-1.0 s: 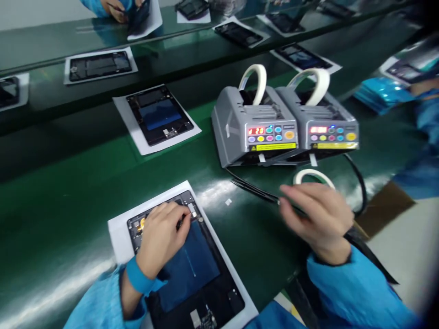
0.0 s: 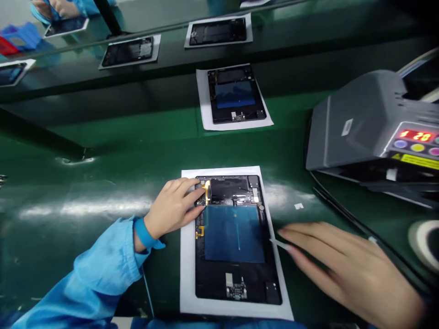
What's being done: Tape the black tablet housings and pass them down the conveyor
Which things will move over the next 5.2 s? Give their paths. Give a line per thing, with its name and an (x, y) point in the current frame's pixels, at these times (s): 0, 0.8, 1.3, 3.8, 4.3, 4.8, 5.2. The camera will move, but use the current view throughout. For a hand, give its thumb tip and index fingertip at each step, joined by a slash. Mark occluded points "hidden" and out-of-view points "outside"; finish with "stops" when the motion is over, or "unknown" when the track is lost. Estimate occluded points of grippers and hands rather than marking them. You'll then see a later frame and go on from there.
black tablet housing on white sheet: (235, 93) (235, 93) (235, 93) (233, 219) (224, 228) (215, 230) (228, 237)
small strip of white tape: hidden hidden hidden hidden outside (430, 160) (437, 161)
left hand: (201, 205)/(203, 191) (202, 205)/(204, 193) (201, 205)/(202, 194) (71, 189)/(71, 179) (247, 297)/(243, 265) (186, 228)/(182, 207) (187, 218)/(187, 204)

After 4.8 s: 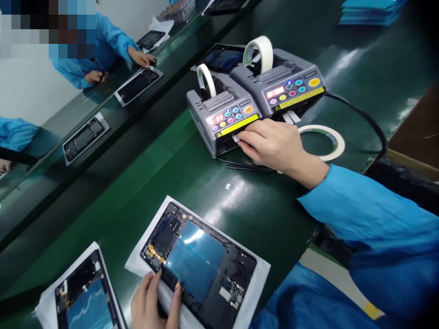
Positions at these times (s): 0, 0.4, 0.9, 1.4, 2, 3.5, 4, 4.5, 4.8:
black tablet housing on white sheet: (198, 265) (207, 264) (200, 264) (193, 265) (205, 263) (214, 243) stops
small strip of white tape: (236, 139) (234, 141) hidden hidden (150, 211) (156, 214) (163, 186) (161, 189) (157, 226)
left hand: (171, 288)/(159, 271) (164, 279)/(160, 264) (158, 284)/(156, 271) (161, 306)/(165, 295) (175, 279)/(175, 278) (170, 281)/(171, 286) (182, 254)/(183, 256) (182, 254)/(184, 258) (182, 258)/(183, 260)
right hand: (242, 142)/(238, 137) (241, 145)/(240, 144) (176, 201)/(178, 205) (168, 209)/(172, 213) (156, 208)/(159, 206) (161, 209)/(161, 208) (171, 182)/(171, 179) (168, 185)/(169, 183) (170, 218)/(166, 214)

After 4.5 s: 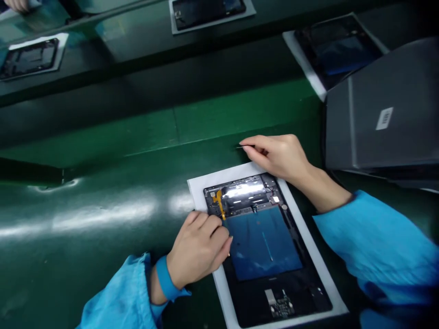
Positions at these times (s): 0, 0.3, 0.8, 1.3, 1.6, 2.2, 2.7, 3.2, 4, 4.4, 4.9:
small strip of white tape: (240, 147) (228, 190) (252, 190) (281, 184) (280, 184) (292, 200) (292, 201) (287, 207) (282, 207) stops
left hand: (230, 237)/(224, 239) (227, 240)/(221, 240) (211, 222)/(214, 216) (213, 213)/(217, 208) (215, 214)/(219, 208) (278, 202)/(268, 201) (276, 197)/(270, 197) (278, 197)/(273, 200) (276, 197)/(270, 203) (275, 196)/(272, 199) (276, 196)/(270, 202)
right hand: (247, 147)/(241, 145) (236, 191)/(228, 182) (259, 191)/(251, 183) (287, 185)/(284, 179) (286, 186)/(281, 182) (300, 201)/(292, 193) (301, 201)/(290, 194) (294, 206)/(285, 193) (289, 204)/(280, 192) stops

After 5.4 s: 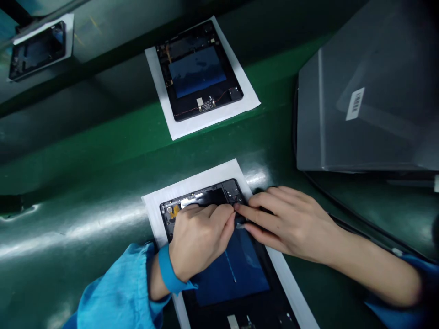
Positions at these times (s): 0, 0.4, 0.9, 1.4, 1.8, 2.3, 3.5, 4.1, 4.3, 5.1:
small strip of white tape: (240, 226) (240, 227) (239, 226) (240, 226) (239, 225) (240, 225) (238, 200) (235, 200) stops
right hand: (248, 222)/(238, 208) (247, 222)/(237, 208) (246, 222)/(236, 208) (246, 222)/(236, 207) (246, 223)/(236, 207) (246, 223)/(236, 207) (248, 202)/(241, 192) (243, 201)/(238, 195) (243, 201)/(238, 195) (246, 221)/(231, 203)

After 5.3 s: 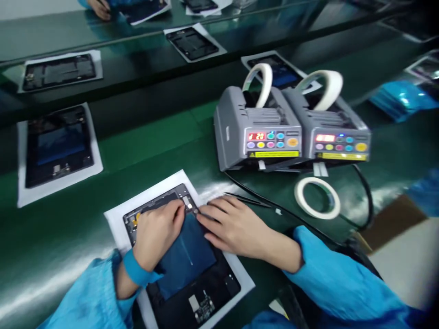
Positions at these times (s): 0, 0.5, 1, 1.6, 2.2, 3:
black tablet housing on white sheet: (182, 258) (182, 258) (182, 258) (182, 258) (182, 258) (169, 285)
small strip of white tape: (323, 169) (328, 171) (233, 197) (131, 225) (129, 232) hidden
left hand: (181, 207)/(182, 207) (182, 207)/(182, 207) (139, 261)/(138, 244) (140, 260)/(143, 241) (133, 263)/(133, 248) (99, 297)/(111, 289)
right hand: (212, 230)/(203, 216) (322, 175)/(331, 168) unknown

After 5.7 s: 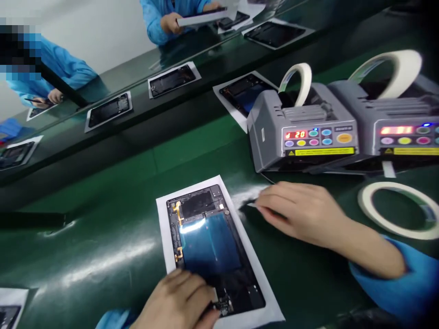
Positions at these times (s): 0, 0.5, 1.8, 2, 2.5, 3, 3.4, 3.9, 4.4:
small strip of white tape: (250, 203) (225, 207) (223, 212) (223, 214) (217, 201) stops
left hand: (219, 287)/(218, 279) (220, 208)/(219, 208) (216, 205)/(216, 210) (216, 207)/(216, 210) (216, 208)/(215, 212) stops
right hand: (261, 204)/(259, 207) (229, 205)/(222, 201) (228, 210)/(220, 203) (228, 210)/(220, 206) (222, 199)/(218, 196) (223, 201)/(219, 200) stops

